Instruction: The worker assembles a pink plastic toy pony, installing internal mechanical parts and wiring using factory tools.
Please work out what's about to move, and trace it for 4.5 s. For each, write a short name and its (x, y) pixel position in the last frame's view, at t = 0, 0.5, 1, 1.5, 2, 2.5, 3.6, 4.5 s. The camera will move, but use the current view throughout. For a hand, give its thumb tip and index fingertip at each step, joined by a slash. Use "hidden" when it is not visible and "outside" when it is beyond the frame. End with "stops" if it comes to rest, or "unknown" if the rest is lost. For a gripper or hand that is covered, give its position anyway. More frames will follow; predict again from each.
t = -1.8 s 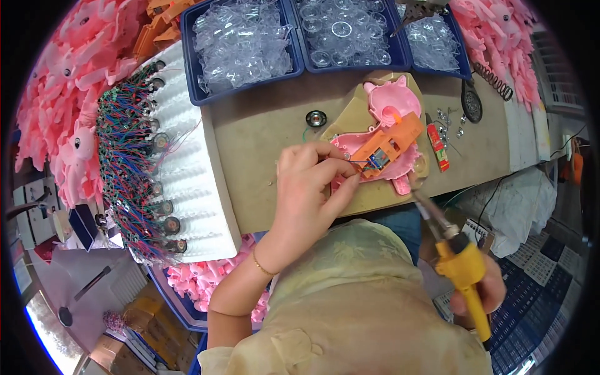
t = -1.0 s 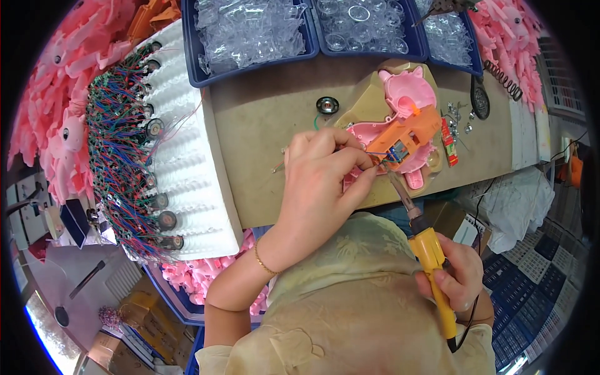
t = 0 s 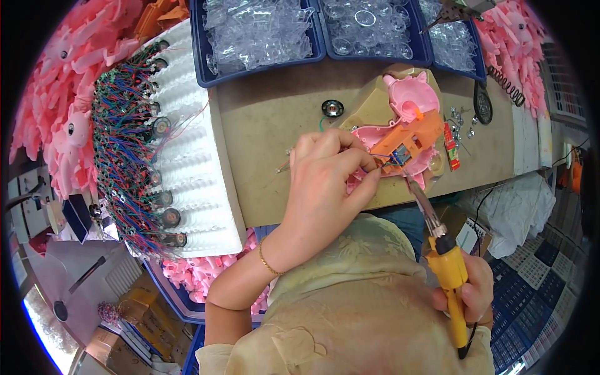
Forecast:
yellow soldering iron: (447, 266) (511, 228) (544, 140) (529, 123) stops
orange plastic gearbox: (409, 142) (409, 142) (409, 142) (409, 142) (411, 197) (389, 198) stops
colored wire harness with small circuit board: (374, 157) (374, 152) (353, 150) (331, 148) (335, 137) (369, 118) (385, 124) (381, 143)
left hand: (369, 175)/(364, 170) (372, 171)/(369, 167) (346, 177)/(343, 167) (313, 184)/(297, 156) (332, 128)/(329, 127) (370, 135)/(361, 126) (379, 144)/(378, 138) (366, 146)/(376, 131)
right hand: (425, 295)/(456, 286) (494, 270)/(525, 237) (544, 154)/(549, 141) (460, 159)/(457, 134) (438, 218)/(438, 188) (396, 105)/(384, 74) (412, 80)/(395, 68) (425, 183)/(424, 172)

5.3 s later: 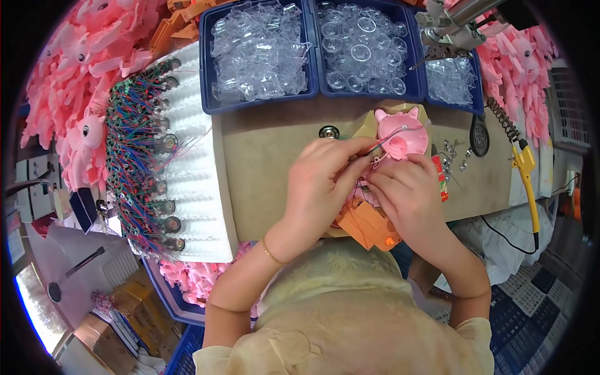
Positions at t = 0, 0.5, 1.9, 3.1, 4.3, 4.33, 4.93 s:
orange plastic gearbox: (369, 226) (369, 226) (367, 223) (369, 187) stops
colored wire harness with small circuit board: (369, 153) (371, 150) (370, 135) (335, 156) (341, 154) (341, 153) (345, 157)
small round black speaker: (329, 133) (329, 133) (329, 133) (329, 133) (329, 133) (329, 133) (346, 135)
left hand: (365, 162)/(368, 146) (361, 158)/(363, 144) (352, 148)/(350, 136) (326, 225)/(342, 200) (345, 163)/(329, 154) (345, 163)/(330, 153) (349, 173)/(352, 155)
right hand: (376, 189)/(377, 180) (376, 190)/(373, 176) (378, 246)/(389, 201) (411, 215)/(415, 169) (368, 141)/(372, 131) (361, 136)/(366, 129) (368, 136)/(354, 131)

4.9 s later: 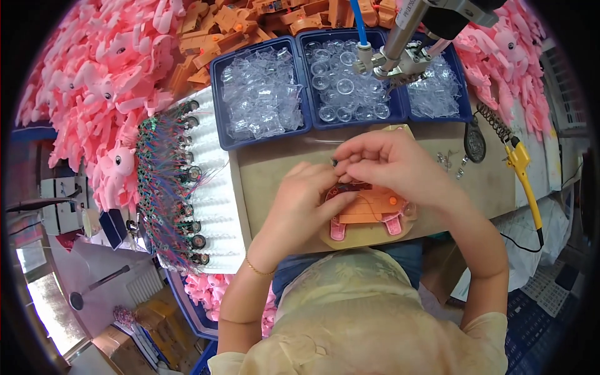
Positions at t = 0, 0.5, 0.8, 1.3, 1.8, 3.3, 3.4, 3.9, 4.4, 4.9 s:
colored wire harness with small circuit board: (339, 180) (355, 172) (364, 189) (367, 187) (363, 181) (369, 202) (365, 199) (365, 203) (358, 206) (353, 204)
small round black speaker: (336, 162) hidden hidden hidden (382, 167) (387, 166) stops
left hand: (344, 194)/(346, 177) (346, 181)/(343, 174) (358, 200)/(354, 193) (356, 195)/(357, 188) (353, 187)/(352, 182) (353, 233)/(364, 210) (361, 229)/(371, 204) (363, 234)/(371, 216) (369, 236)/(387, 221) (356, 242)/(378, 222)
right hand: (354, 161)/(343, 158) (387, 159)/(383, 152) (408, 185)/(406, 188) (395, 181)/(395, 167) (390, 172)/(390, 160) (413, 214)/(415, 201) (411, 228)/(413, 217) (423, 223)/(425, 220) (413, 245)/(418, 235) (409, 206)/(408, 196)

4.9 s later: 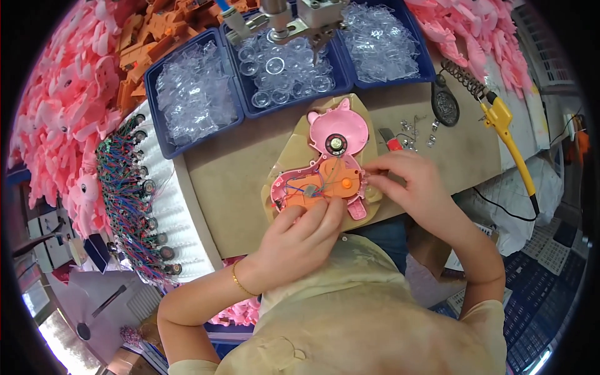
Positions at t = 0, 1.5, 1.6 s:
right hand: (374, 184)/(371, 173) (346, 144)/(358, 130) (344, 145)/(356, 131)

